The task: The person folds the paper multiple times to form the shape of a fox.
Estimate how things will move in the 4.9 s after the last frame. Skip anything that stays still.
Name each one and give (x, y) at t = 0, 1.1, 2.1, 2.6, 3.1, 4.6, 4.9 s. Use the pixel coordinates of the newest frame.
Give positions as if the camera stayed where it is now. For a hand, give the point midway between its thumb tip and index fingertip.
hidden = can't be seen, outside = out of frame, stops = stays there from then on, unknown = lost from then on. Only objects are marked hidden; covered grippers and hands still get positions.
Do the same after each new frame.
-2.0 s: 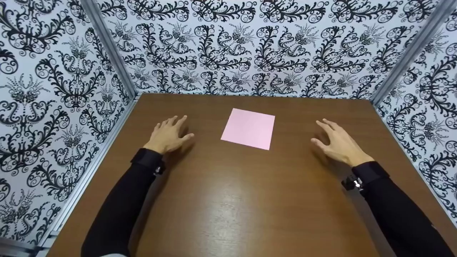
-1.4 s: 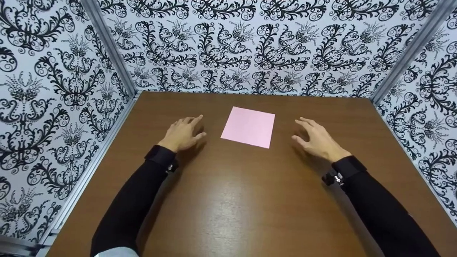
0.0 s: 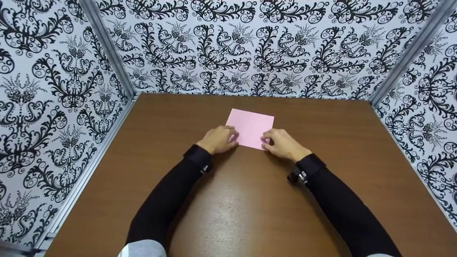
pink origami paper: (249, 128) (251, 137) (251, 147) (250, 151) stops
left hand: (238, 142) (237, 148) (236, 158) (236, 162) (236, 164) (237, 135) (239, 135)
right hand: (263, 143) (263, 156) (260, 171) (260, 173) stops

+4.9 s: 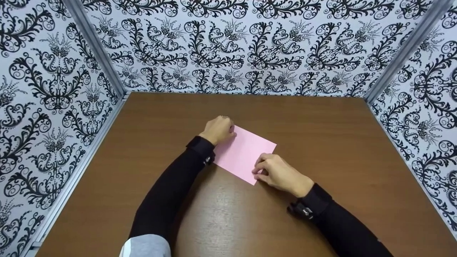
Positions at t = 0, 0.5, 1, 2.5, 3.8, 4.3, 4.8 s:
pink origami paper: (244, 153) (244, 153) (244, 153) (244, 152) (249, 159) stops
left hand: (233, 136) (234, 134) (234, 135) (242, 132) (242, 161) (244, 168) (247, 176)

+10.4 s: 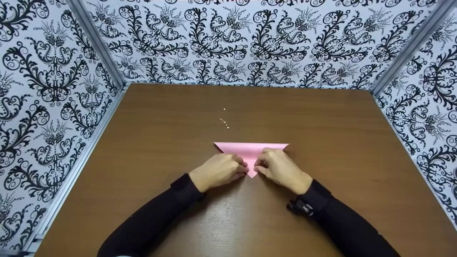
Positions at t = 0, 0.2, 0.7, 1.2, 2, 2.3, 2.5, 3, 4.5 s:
right hand: (256, 170) (256, 165) (254, 157) (253, 150) (256, 155) (254, 155) (254, 158) (255, 162) (257, 150)

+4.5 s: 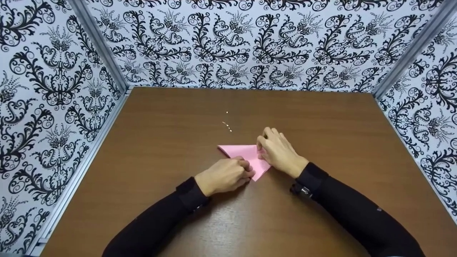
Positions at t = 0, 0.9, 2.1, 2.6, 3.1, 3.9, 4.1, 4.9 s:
right hand: (260, 153) (266, 151) (268, 155) (274, 152) (278, 149) (286, 149) (289, 148) (289, 140)

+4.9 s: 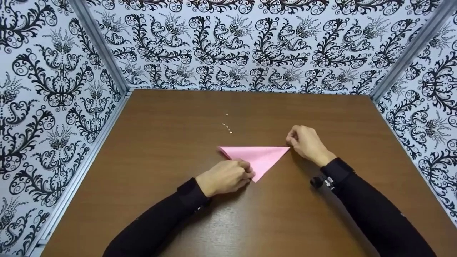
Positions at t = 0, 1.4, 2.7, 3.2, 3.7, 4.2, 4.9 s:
left hand: (251, 182) (251, 182) (250, 182) (253, 178) (262, 158) (259, 156) (238, 155)
right hand: (288, 142) (282, 148) (271, 159) (270, 163) stops

